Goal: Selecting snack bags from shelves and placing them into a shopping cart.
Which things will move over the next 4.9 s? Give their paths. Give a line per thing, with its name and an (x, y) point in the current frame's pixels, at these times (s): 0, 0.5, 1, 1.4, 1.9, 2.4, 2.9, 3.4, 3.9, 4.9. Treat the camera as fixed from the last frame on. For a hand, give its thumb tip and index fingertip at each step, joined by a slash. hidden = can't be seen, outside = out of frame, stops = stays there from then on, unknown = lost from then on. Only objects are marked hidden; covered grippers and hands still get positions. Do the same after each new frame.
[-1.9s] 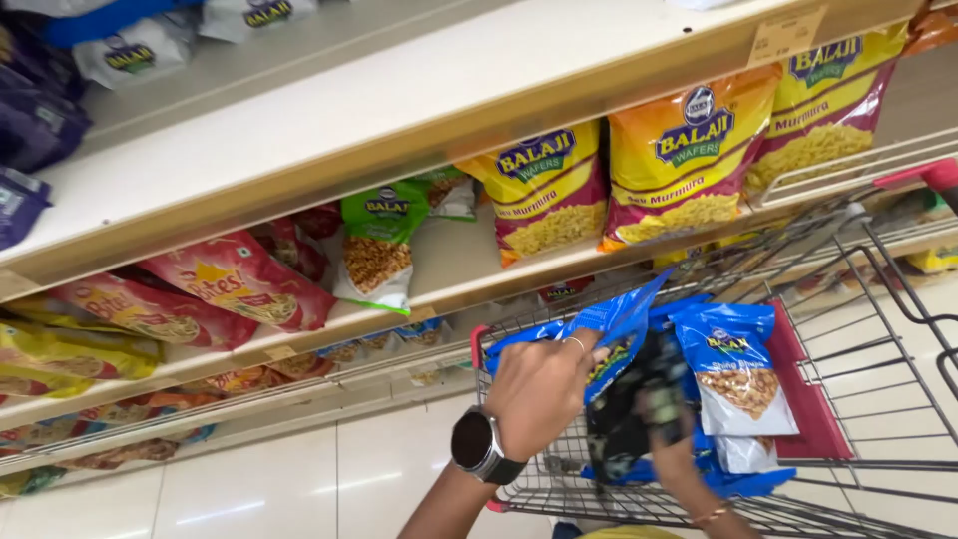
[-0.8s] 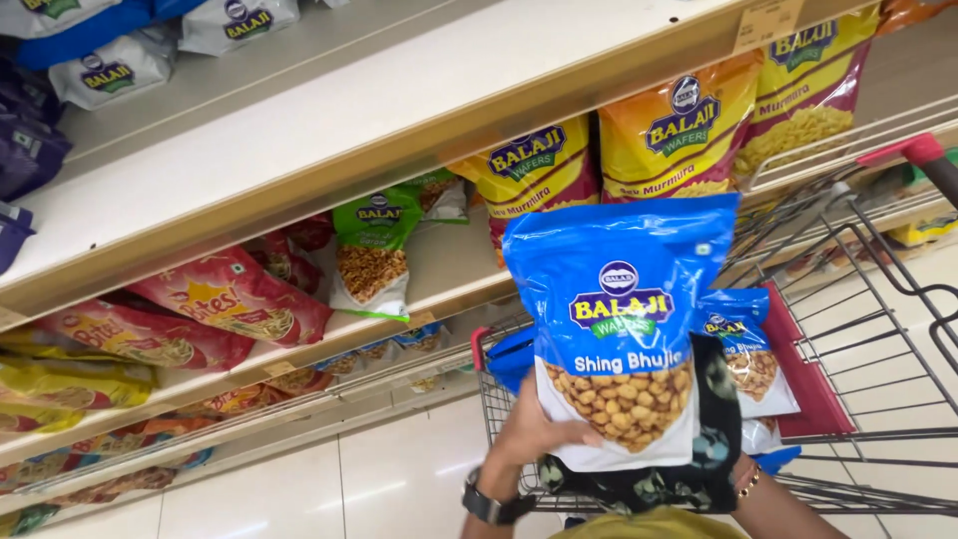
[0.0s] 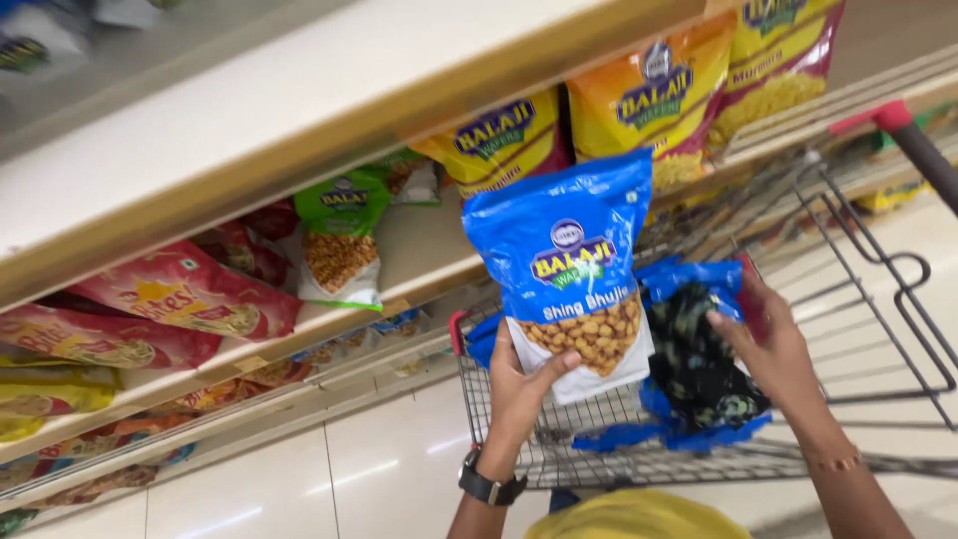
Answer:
blue Balaji Shing Bhujia bag: (572, 277) (578, 173) outside outside outside outside hidden hidden hidden hidden
blue Balaji Shing Bhujia bag: hidden hidden hidden hidden hidden hidden hidden (562, 302) (573, 305) (604, 298)
black patterned cloth: (700, 359) hidden hidden hidden hidden hidden (658, 299) (633, 314) (626, 337) (609, 208)
left hand: (578, 355)/(541, 308) (542, 276)/(496, 219) (446, 10)/outside outside outside outside (542, 270)/(527, 213) (530, 329)/(532, 294) (550, 330)/(551, 322) (550, 257)/(555, 245)
right hand: (710, 320)/(743, 286) (603, 263)/(675, 151) (491, 17)/outside outside outside outside (563, 256)/(567, 218) (617, 338)/(613, 305) (632, 337)/(636, 312) (681, 205)/(630, 213)

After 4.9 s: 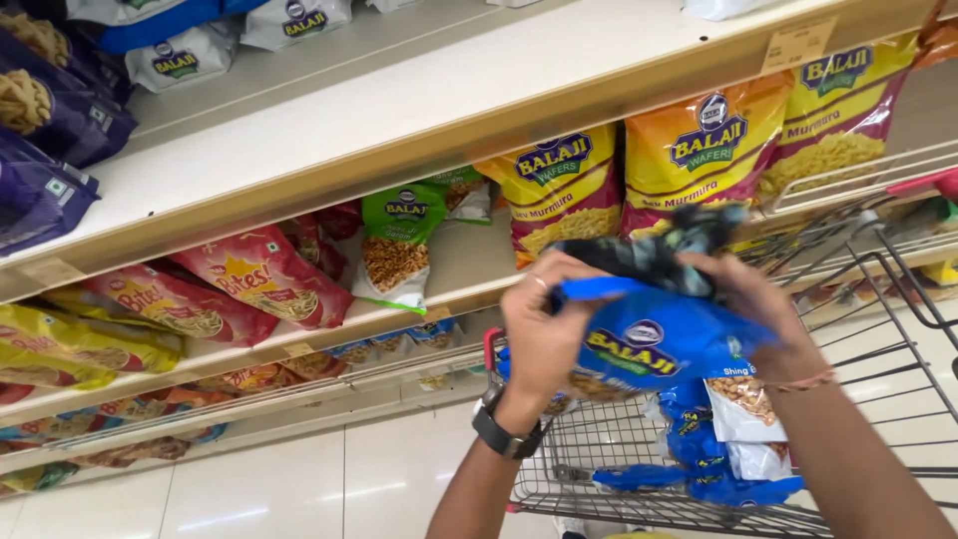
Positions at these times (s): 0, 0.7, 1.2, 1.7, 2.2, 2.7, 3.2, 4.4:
blue Balaji Shing Bhujia bag: (651, 341) (623, 324) (594, 298) (654, 256) outside outside outside hidden
black patterned cloth: (659, 255) (631, 424) (703, 417) hidden hidden hidden hidden (672, 389)
left hand: (602, 294)/(609, 283) (599, 388)/(577, 310) (604, 364)/(566, 327) (633, 338)/(576, 265) (565, 53)/(495, 13) (579, 30)/outside (578, 25)/outside (523, 374)/(509, 339)
right hand: (735, 260)/(680, 262) (675, 346)/(633, 335) (712, 354)/(724, 330) (657, 320)/(718, 236) (588, 74)/outside (601, 30)/outside (607, 8)/outside (656, 405)/(638, 365)

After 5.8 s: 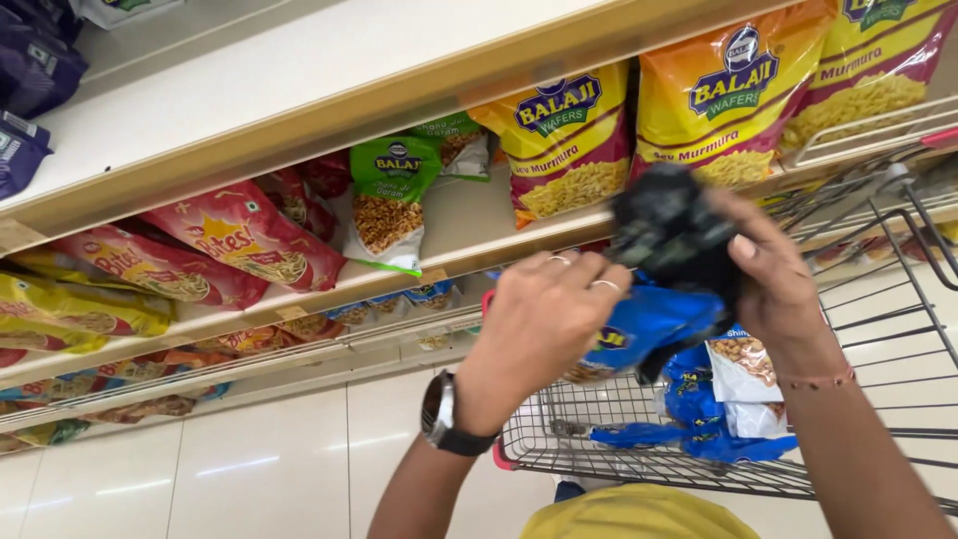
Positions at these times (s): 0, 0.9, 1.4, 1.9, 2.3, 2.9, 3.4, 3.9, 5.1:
blue Balaji Shing Bhujia bag: (644, 326) (650, 319) (615, 308) (687, 158) outside outside outside stops
blue Balaji Shing Bhujia bag: (578, 266) (578, 266) (578, 266) (578, 266) (578, 266) (578, 266) (578, 266) (578, 266) (579, 289)
black patterned cloth: (674, 240) (615, 419) (673, 406) (673, 406) (673, 406) (673, 406) (673, 406) (673, 406) (581, 268)
left hand: (597, 296)/(610, 283) (612, 392)/(593, 309) (610, 383)/(581, 336) (642, 268)/(570, 185) (643, 32)/outside (629, 55)/outside (629, 173)/(580, 118) (571, 321)/(553, 283) (563, 328)/(557, 327)
right hand: (740, 242)/(705, 200) (668, 338)/(647, 335) (694, 345)/(690, 316) (689, 262)/(764, 151) (682, 45)/outside (687, 42)/outside (655, 167)/(708, 108) (571, 333)/(576, 291) (607, 383)/(615, 359)

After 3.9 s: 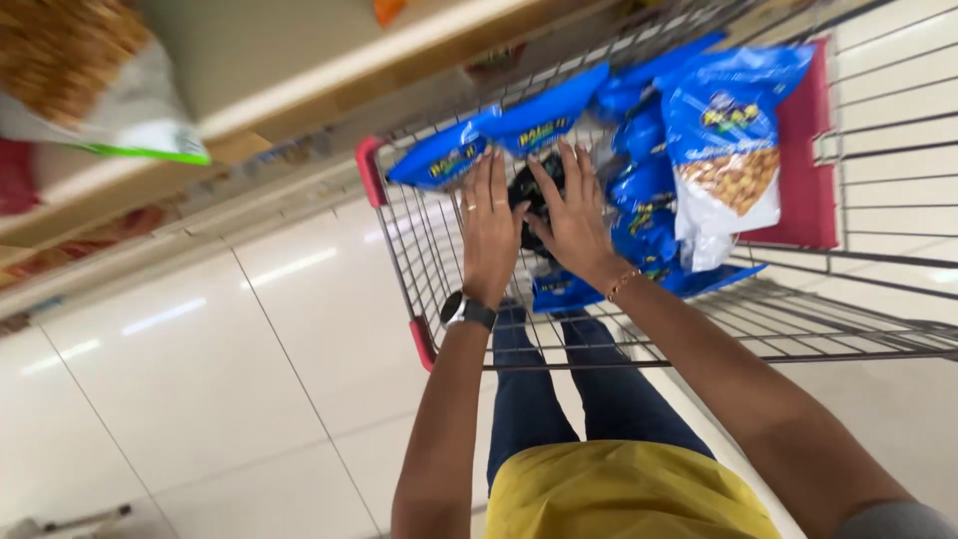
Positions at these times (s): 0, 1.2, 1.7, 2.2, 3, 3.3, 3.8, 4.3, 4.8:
blue Balaji Shing Bhujia bag: (545, 117) (541, 183) (459, 224) (586, 203) (704, 247) (701, 266) (663, 240) (582, 197) outside
black patterned cloth: (539, 195) (572, 260) (623, 274) (650, 247) (657, 302) (659, 316) (693, 289) hidden hidden
left hand: (528, 203)/(497, 154) (519, 213)/(511, 211) (521, 266)/(549, 235) (436, 250)/(480, 241) (519, 191)/(531, 147) (694, 426)/(595, 240) (672, 359)/(551, 238) (617, 360)/(491, 245) (344, 343)/(70, 183)
right hand: (529, 217)/(532, 159) (581, 278)/(589, 246) (557, 387)/(590, 262) (690, 243)/(700, 185) (691, 200)/(659, 200) (672, 204)/(642, 207) (708, 208)/(685, 206) (629, 279)/(712, 159) (545, 182)/outside

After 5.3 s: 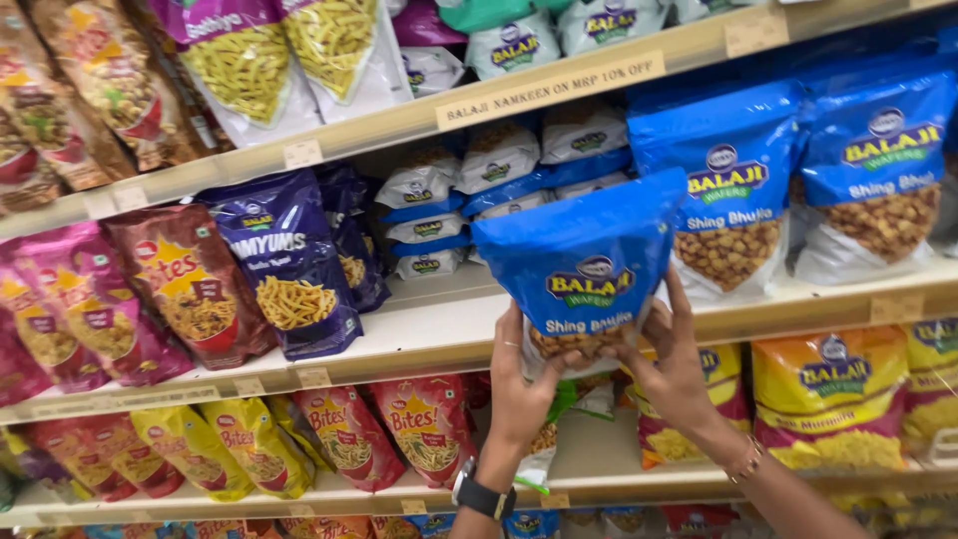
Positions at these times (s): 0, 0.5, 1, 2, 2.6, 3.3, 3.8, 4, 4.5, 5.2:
blue Balaji Shing Bhujia bag: (584, 281) (667, 416) (618, 471) (574, 483) (587, 497) (540, 484) (556, 475) (546, 471) (572, 435) (553, 199)
left hand: (574, 352)/(522, 289) (585, 440)/(592, 367) (591, 457)/(572, 388) (511, 460)/(515, 456) (537, 489)/(544, 484) (487, 448)/(503, 449) (557, 518)/(530, 480) (549, 508)/(521, 473) outside/(537, 476) (534, 266)/(503, 185)
right hand: (616, 343)/(668, 264) (677, 466)/(841, 459) (651, 509)/(683, 474) (611, 510)/(618, 448) (673, 485)/(654, 476) outside/(596, 478) (574, 537)/(615, 473) outside/(606, 467) outside/(646, 429) (608, 228)/(612, 195)

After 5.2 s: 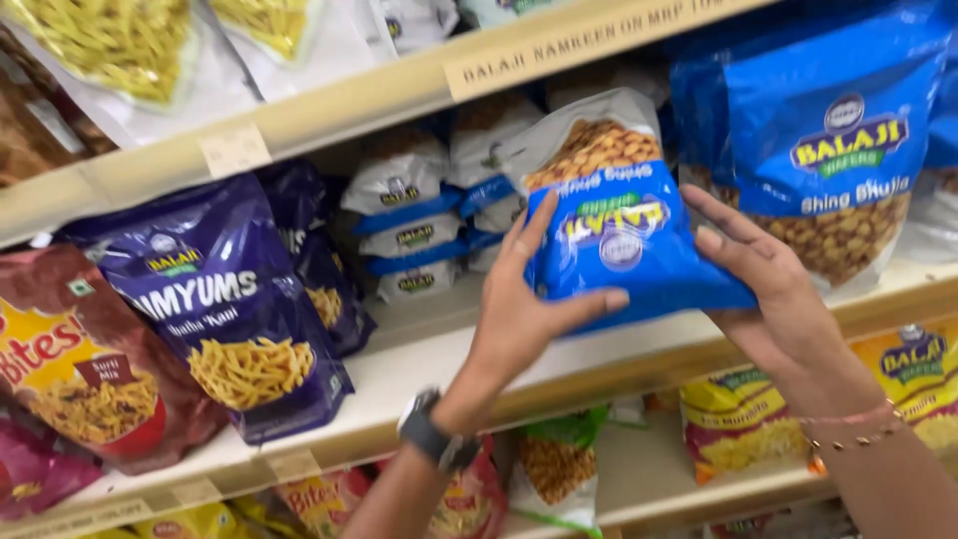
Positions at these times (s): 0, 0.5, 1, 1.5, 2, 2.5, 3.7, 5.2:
blue Balaji Shing Bhujia bag: (617, 210) (612, 123) (623, 87) (622, 80) (607, 100) (601, 106) (597, 123) (598, 94)
left hand: (617, 306)/(546, 195) (606, 156)/(558, 97) (622, 84)/(588, 54) (604, 60)/(554, 42) (579, 92)/(582, 64) (588, 118)/(579, 75) (567, 121)/(568, 113) (586, 129)/(574, 68)
right hand: (697, 244)/(675, 198) (706, 116)/(683, 108) (603, 195)/(622, 125) (611, 148)/(618, 79) (616, 148)/(615, 70) (612, 152)/(619, 77) (574, 78)/(587, 66) (586, 98)/(594, 49)

